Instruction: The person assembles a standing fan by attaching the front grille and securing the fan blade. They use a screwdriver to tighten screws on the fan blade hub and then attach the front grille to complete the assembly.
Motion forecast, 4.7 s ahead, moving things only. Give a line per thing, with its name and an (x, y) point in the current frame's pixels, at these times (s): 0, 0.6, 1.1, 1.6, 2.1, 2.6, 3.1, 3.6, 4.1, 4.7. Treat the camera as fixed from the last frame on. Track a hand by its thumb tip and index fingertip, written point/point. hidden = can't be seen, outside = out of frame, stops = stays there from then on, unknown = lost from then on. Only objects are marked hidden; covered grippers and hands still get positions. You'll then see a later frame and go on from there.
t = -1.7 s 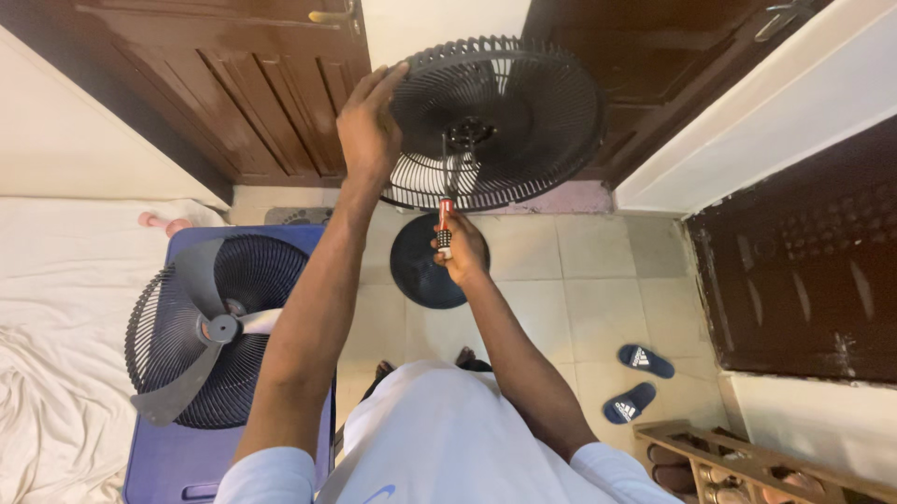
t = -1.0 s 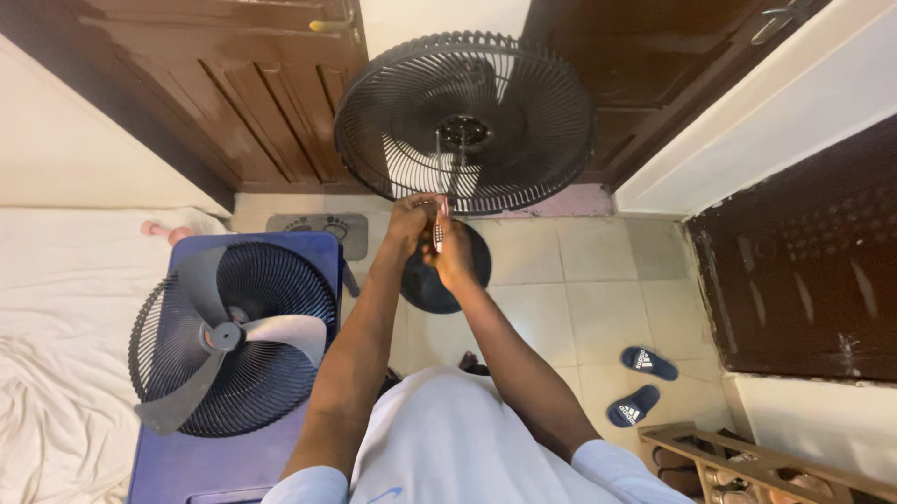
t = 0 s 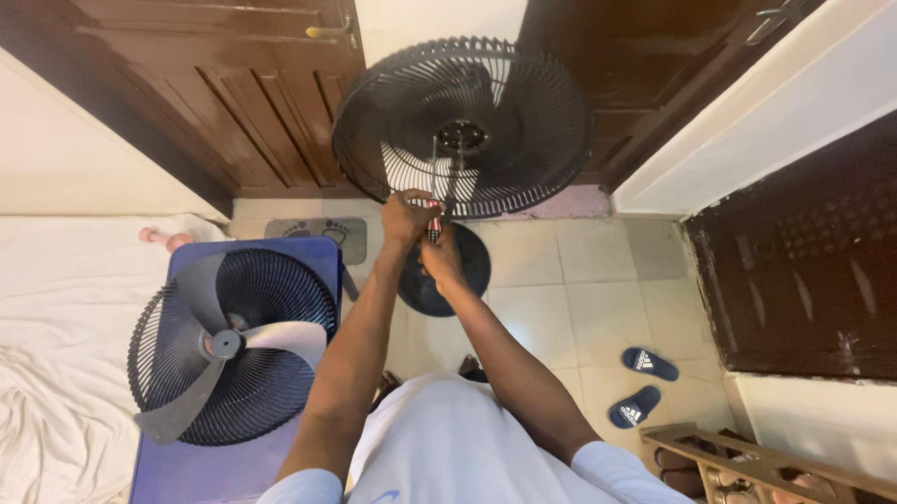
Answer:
left hand: (438, 206)/(429, 202) (441, 207)/(437, 206) (437, 194)/(444, 198) (435, 194)/(442, 194) (429, 194)/(436, 192) (436, 197)/(438, 193) (444, 199)/(440, 201) (434, 198)/(436, 197) (438, 198)/(435, 194) (439, 190)/(428, 181)
right hand: (421, 233)/(428, 227) (430, 222)/(429, 227) (431, 218)/(429, 223) (430, 217)/(430, 218) (429, 222)/(432, 222) (431, 225)/(433, 225) (433, 226)/(440, 222) (424, 225)/(434, 222) (425, 226)/(427, 229) (438, 218)/(436, 220)

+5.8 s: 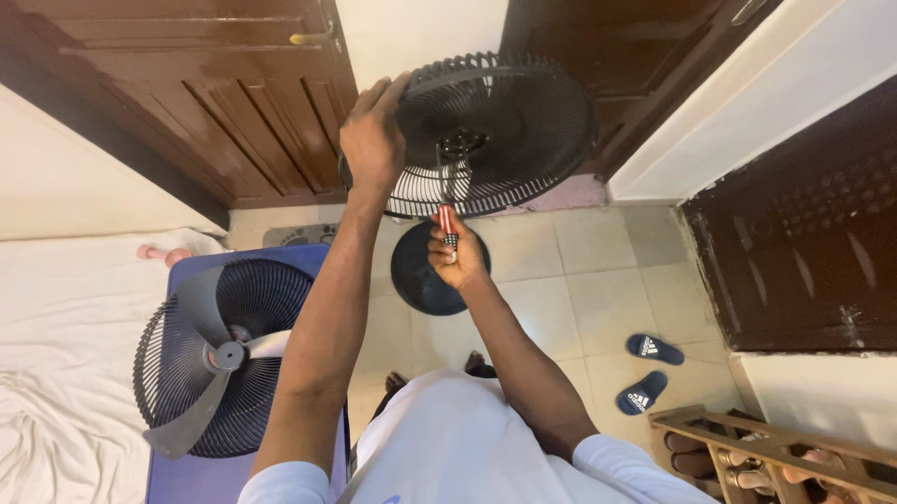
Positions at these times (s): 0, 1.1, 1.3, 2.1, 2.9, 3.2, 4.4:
left hand: (387, 107)/(402, 72) (436, 198)/(438, 204) (428, 198)/(438, 196) (430, 194)/(437, 195) (439, 202)/(432, 200) (433, 200)/(434, 199) (432, 191)/(435, 189)
right hand: (449, 212)/(438, 222) (425, 223)/(431, 219) (428, 226)/(430, 226) (424, 221)/(424, 222) (423, 231)/(430, 217) (423, 227)/(427, 228) (424, 217)/(426, 220)

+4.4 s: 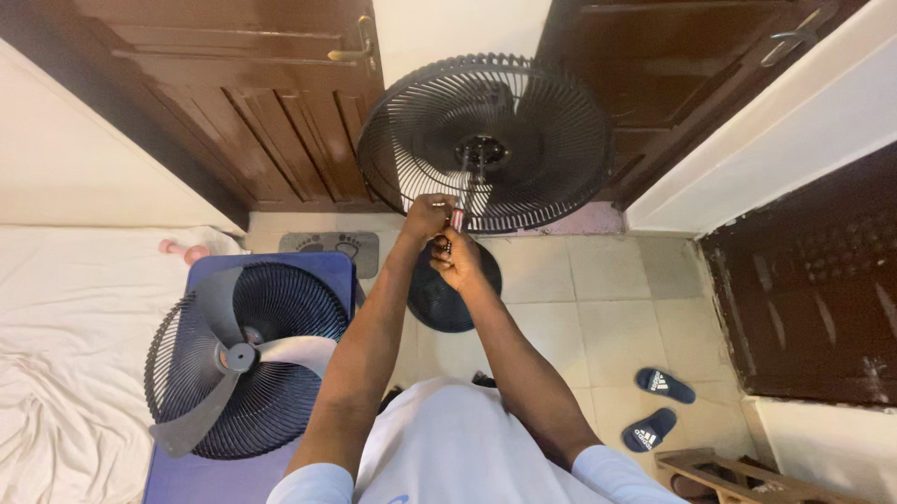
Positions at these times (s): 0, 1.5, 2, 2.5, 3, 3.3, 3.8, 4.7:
red-and-white handled screwdriver: (457, 218) (455, 235) (456, 237) (451, 214) stops
right hand: (443, 228)/(445, 231) (442, 252)/(443, 253) (443, 252)/(446, 254) (440, 223)/(442, 225) (443, 218)/(440, 222) (446, 213)/(436, 223) (435, 226)/(435, 231) (436, 226)/(439, 231)

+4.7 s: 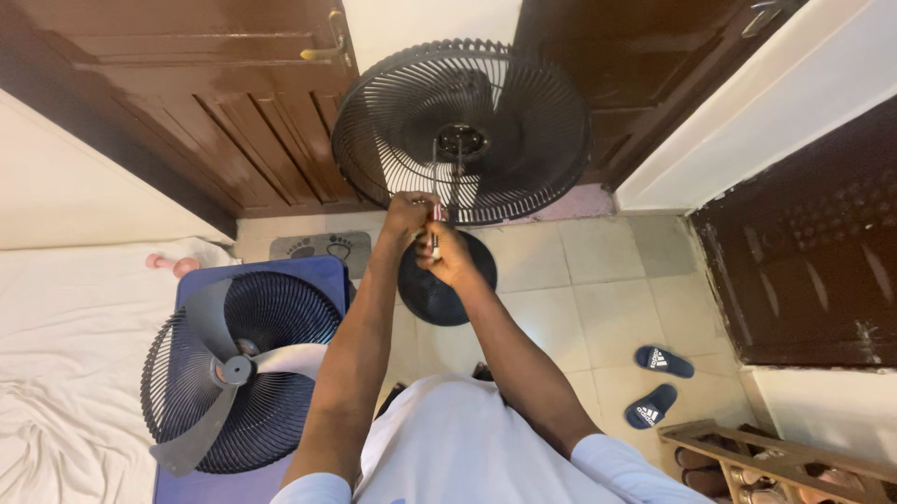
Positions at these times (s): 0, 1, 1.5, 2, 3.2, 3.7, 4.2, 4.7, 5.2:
red-and-white handled screwdriver: (436, 214) (439, 218) (440, 216) (437, 220) (395, 337) (238, 483) outside outside outside
grey three-blade fan propeller: (237, 370) (237, 370) (237, 370) (237, 370) (237, 370) (237, 370) (237, 370) (244, 403) (240, 393)
left hand: (430, 203)/(439, 202) (438, 205)/(438, 203) (435, 207)/(442, 200) (436, 206)/(439, 201) (315, 333)/(340, 325) (272, 468)/(271, 467) outside outside (189, 496)/outside
right hand: (424, 222)/(427, 227) (427, 220)/(431, 233) (428, 221)/(432, 230) (427, 225)/(424, 233) (418, 344)/(411, 327) (279, 483)/(265, 476) (211, 449)/(207, 437) (205, 431)/(172, 421) (193, 420)/(161, 408)

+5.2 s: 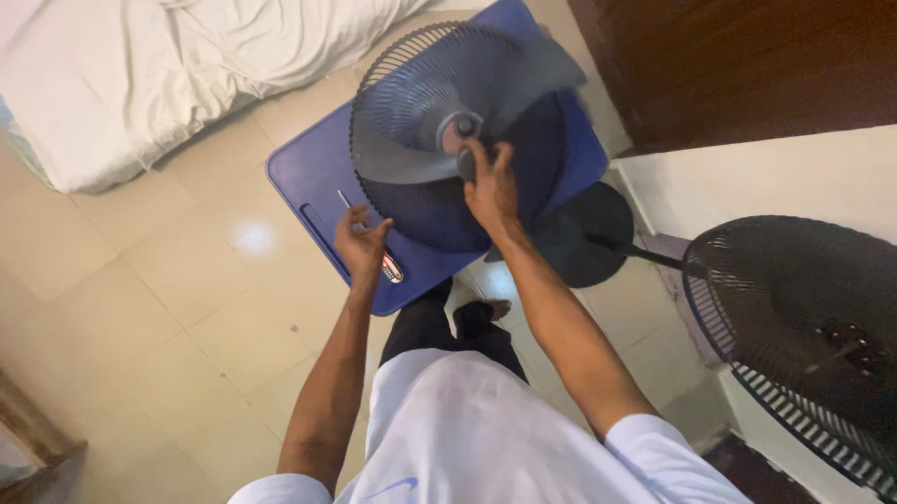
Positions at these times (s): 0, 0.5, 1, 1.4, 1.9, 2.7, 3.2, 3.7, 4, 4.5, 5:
grey three-blade fan propeller: (476, 161) (560, 272) (660, 373) (727, 399) (750, 403) (773, 398) (778, 383) (785, 392) (785, 398) (781, 401) (787, 372)
left hand: (389, 221)/(367, 206) (579, 316)/(580, 282) (683, 447)/(700, 415) (751, 497)/(766, 465) (773, 500)/(788, 475) (789, 485)/(791, 459) (797, 454)/(771, 440) (796, 459)/(788, 461) (798, 466)/(786, 467) (782, 464)/(783, 464) (597, 335)/(597, 322)
right hand: (471, 185)/(476, 140) (575, 331)/(608, 313) (698, 462)/(725, 446) (743, 478)/(771, 470) (763, 483)/(794, 474) (780, 477)/(816, 474) (806, 470)/(819, 463) (809, 467)/(814, 455) (804, 467)/(803, 450) (792, 464)/(777, 450) (677, 369)/(674, 359)

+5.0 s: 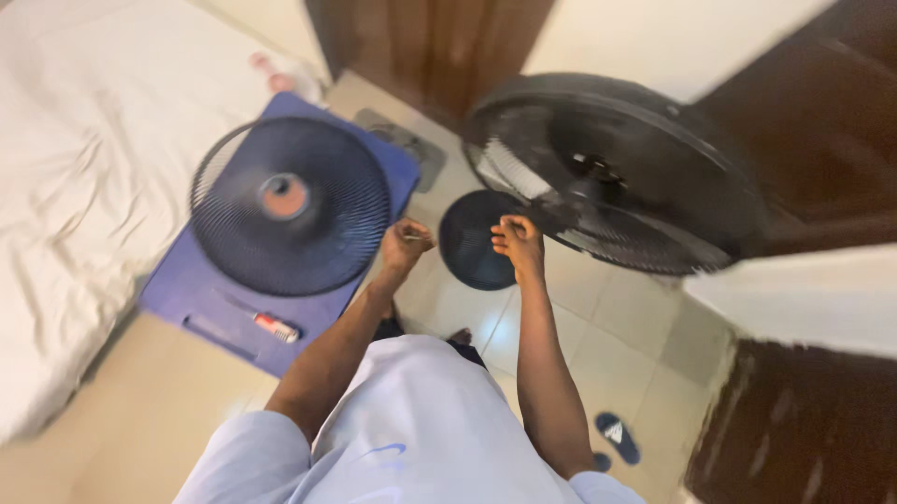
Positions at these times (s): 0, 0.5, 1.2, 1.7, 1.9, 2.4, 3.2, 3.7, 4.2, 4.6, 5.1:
small black blade cap nut: (278, 185) (278, 185) (286, 180) (282, 183) (285, 183) (331, 188) (533, 209) (550, 206) (553, 187) (549, 184) (544, 181)
left hand: (436, 240)/(428, 231) (294, 241)/(293, 240) (270, 185)/(265, 176) (264, 186)/(263, 187) (270, 186)/(270, 183) (322, 187)/(328, 190) (512, 208)/(515, 202) (553, 191)/(558, 178) (571, 197)/(583, 173) (588, 176)/(590, 163) (535, 126)/(524, 73)
right hand: (503, 222)/(503, 220) (363, 221)/(363, 219) (292, 178)/(286, 168) (285, 186)/(276, 169) (282, 187)/(276, 164) (319, 185)/(334, 181) (527, 216)/(543, 225) (534, 204)/(548, 212) (531, 191)/(542, 198) (527, 187)/(550, 185) (527, 184)/(547, 192)

